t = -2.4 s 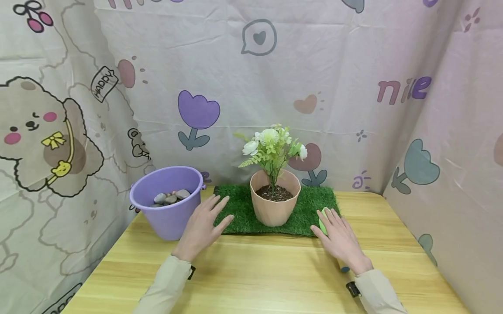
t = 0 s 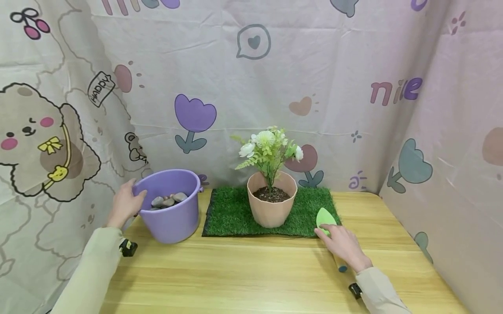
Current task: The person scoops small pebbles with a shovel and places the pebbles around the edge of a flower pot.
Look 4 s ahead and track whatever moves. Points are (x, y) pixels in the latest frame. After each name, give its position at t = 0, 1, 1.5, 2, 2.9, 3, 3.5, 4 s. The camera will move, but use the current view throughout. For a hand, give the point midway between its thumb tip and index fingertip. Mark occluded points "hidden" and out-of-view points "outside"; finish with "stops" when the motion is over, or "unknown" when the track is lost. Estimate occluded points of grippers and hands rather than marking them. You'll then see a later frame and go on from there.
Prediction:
purple plastic bucket: (167, 206) (165, 209) (162, 220) (161, 222) (172, 233) (174, 233) (190, 236) (213, 238)
gray oval pebble: (180, 197) (177, 200) (177, 210) (177, 211) (188, 221) (190, 221) (205, 224) (226, 225)
tan rounded pebble: (168, 202) (165, 205) (164, 216) (164, 217) (175, 227) (177, 228) (191, 230) (213, 230)
small bluish-gray pebble: (157, 201) (154, 205) (152, 215) (151, 217) (163, 226) (165, 227) (179, 228) (201, 227)
left hand: (131, 184) (125, 196) (120, 207) (121, 207) (133, 214) (135, 214) (151, 216) (176, 213)
right hand: (314, 228) (316, 229) (317, 230) (317, 231) (319, 233) (319, 234) (319, 236) (322, 241)

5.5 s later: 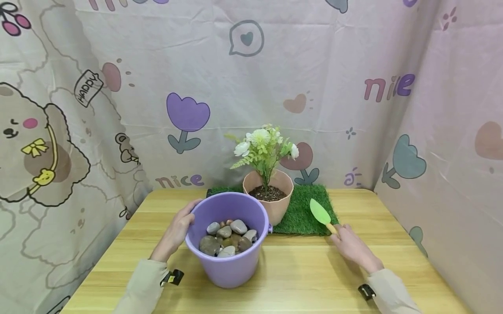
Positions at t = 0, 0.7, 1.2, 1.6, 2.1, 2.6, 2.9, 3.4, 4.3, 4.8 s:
purple plastic bucket: (226, 239) (227, 240) (229, 240) (238, 242) (248, 244) (256, 244) stops
green shovel with yellow handle: (329, 225) (321, 214) (304, 206) (288, 205) (285, 209) (285, 210) (283, 214) stops
gray oval pebble: (238, 227) (238, 227) (241, 228) (247, 229) (256, 231) (262, 231) stops
tan rounded pebble: (225, 232) (224, 232) (226, 233) (233, 234) (242, 236) (249, 236) stops
small bluish-gray pebble: (213, 228) (212, 228) (215, 230) (221, 230) (230, 232) (236, 232) stops
left hand: (193, 210) (199, 201) (201, 202) (209, 204) (218, 205) (225, 204) (227, 204) (222, 212) (221, 216) (220, 216)
right hand: (329, 232) (323, 220) (307, 214) (293, 215) (290, 218) (289, 220) (288, 222) stops

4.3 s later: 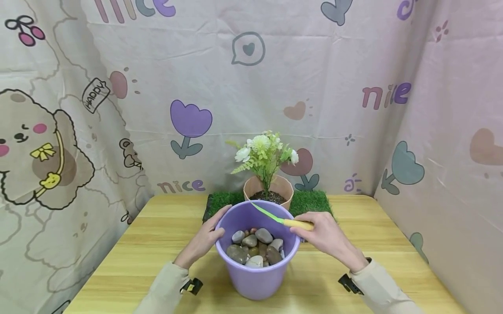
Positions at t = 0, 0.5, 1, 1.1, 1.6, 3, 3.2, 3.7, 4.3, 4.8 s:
green shovel with yellow handle: (284, 222) (284, 221) (283, 220) (283, 220) (281, 228) (278, 232) (278, 232) (279, 225) (278, 222) (277, 221)
gray oval pebble: (264, 235) (264, 235) (264, 235) (264, 235) (264, 235) (266, 226) (265, 225) (257, 215) (252, 212) (251, 210)

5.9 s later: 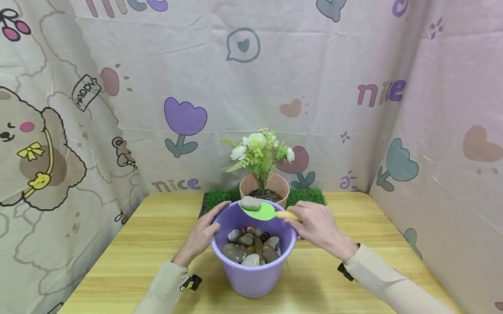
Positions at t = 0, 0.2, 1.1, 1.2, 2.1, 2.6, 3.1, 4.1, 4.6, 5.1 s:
green shovel with yellow handle: (277, 214) (281, 209) (285, 202) (284, 201) (282, 196) (279, 192) (275, 194) (271, 193) (270, 192) (271, 189)
gray oval pebble: (250, 203) (253, 199) (259, 191) (258, 190) (259, 186) (257, 186) (255, 191) stops
right hand: (282, 221) (285, 215) (289, 207) (289, 207) (285, 200) (281, 196) (277, 198) (273, 196) (274, 193) (276, 191)

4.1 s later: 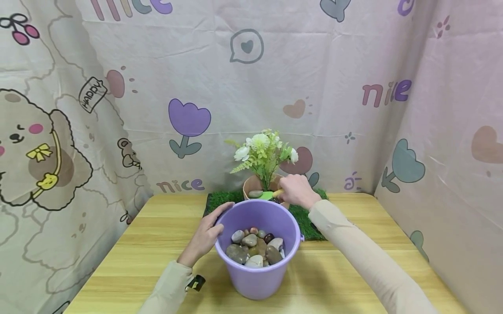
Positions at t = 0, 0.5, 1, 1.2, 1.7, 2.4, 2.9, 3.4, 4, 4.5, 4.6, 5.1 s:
green shovel with yellow handle: (274, 194) (273, 193) (274, 189) (276, 189) (278, 189) (278, 194) (279, 197) (276, 200) (275, 202) (275, 203) (275, 203) (279, 210)
right hand: (276, 197) (277, 194) (279, 192) (279, 192) (279, 193) (280, 197) (281, 203) (278, 206) (278, 207) (278, 207) (279, 208) (279, 214)

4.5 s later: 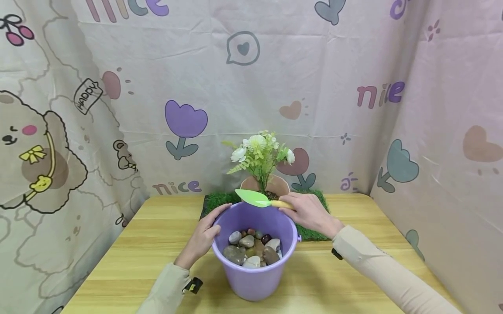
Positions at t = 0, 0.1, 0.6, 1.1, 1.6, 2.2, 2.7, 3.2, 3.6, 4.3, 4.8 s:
green shovel with yellow handle: (272, 203) (272, 203) (275, 210) (272, 216) (272, 218) (276, 229) (276, 235) (271, 231) (264, 231) (260, 232) (261, 227)
tan rounded pebble: (247, 242) (247, 242) (247, 242) (247, 242) (247, 242) (247, 242) (247, 242) (247, 239) (244, 238) (244, 236) (243, 228)
right hand: (275, 208) (275, 208) (276, 214) (273, 221) (274, 223) (280, 232) (280, 236) (272, 235) (267, 234) (262, 236) (262, 232)

